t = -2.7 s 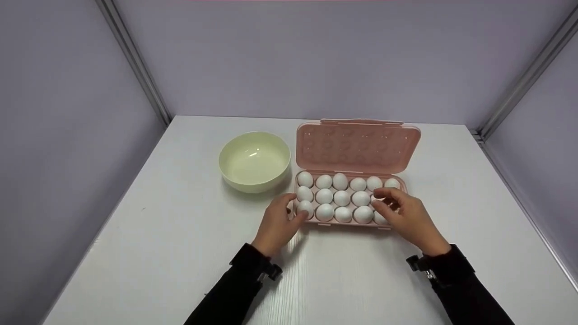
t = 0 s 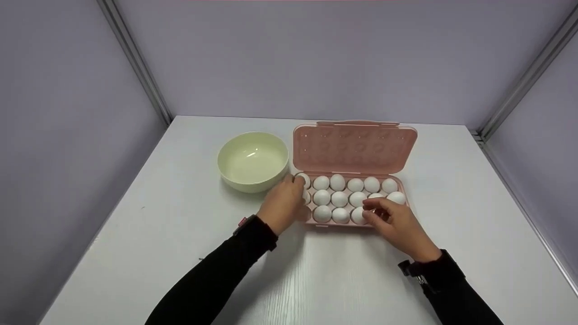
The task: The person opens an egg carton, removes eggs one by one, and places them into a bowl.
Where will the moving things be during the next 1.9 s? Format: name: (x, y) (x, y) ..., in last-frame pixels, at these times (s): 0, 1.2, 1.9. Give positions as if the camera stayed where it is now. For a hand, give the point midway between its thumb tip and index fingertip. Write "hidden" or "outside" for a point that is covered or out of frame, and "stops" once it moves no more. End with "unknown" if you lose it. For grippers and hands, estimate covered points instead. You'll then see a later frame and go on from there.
left hand: (298, 195) (253, 174) (253, 175)

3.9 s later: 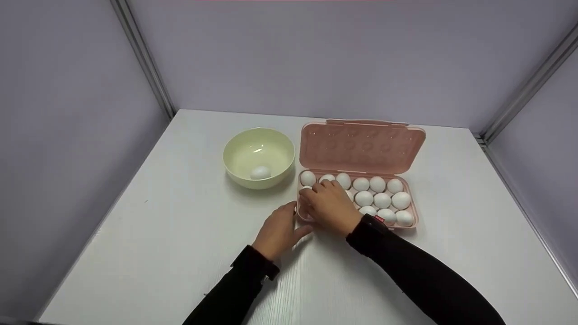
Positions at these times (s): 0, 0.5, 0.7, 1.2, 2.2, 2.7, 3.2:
white egg: (305, 191) (305, 194) (305, 194) (313, 190) (312, 200) (280, 173) (256, 161)
left hand: (306, 217) (305, 216) (305, 215) (302, 209) (311, 202) (279, 173) (258, 161)
right hand: (303, 201) (303, 194) (304, 193) (309, 189) (308, 198) (314, 195) (316, 195)

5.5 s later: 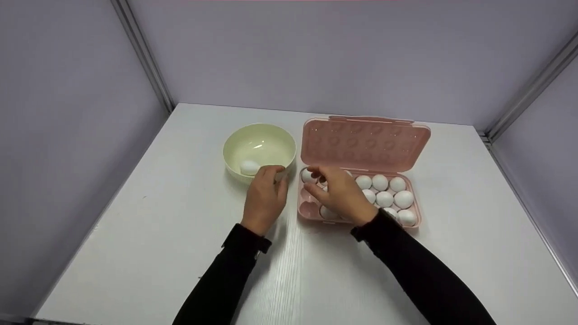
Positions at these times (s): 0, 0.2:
right hand: (305, 178) (296, 170)

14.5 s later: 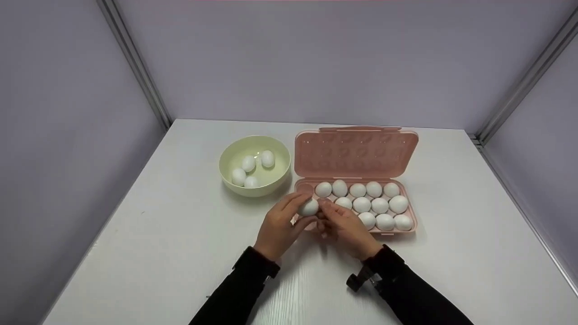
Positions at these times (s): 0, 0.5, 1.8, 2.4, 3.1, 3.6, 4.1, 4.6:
white egg: (308, 207) (268, 176) (255, 169) stops
left hand: (311, 207) (273, 172) (253, 169) (255, 170) (299, 192) (301, 203) stops
right hand: (316, 209) (313, 209) (311, 213) (311, 212) (312, 211) (323, 201) (320, 193) (319, 191)

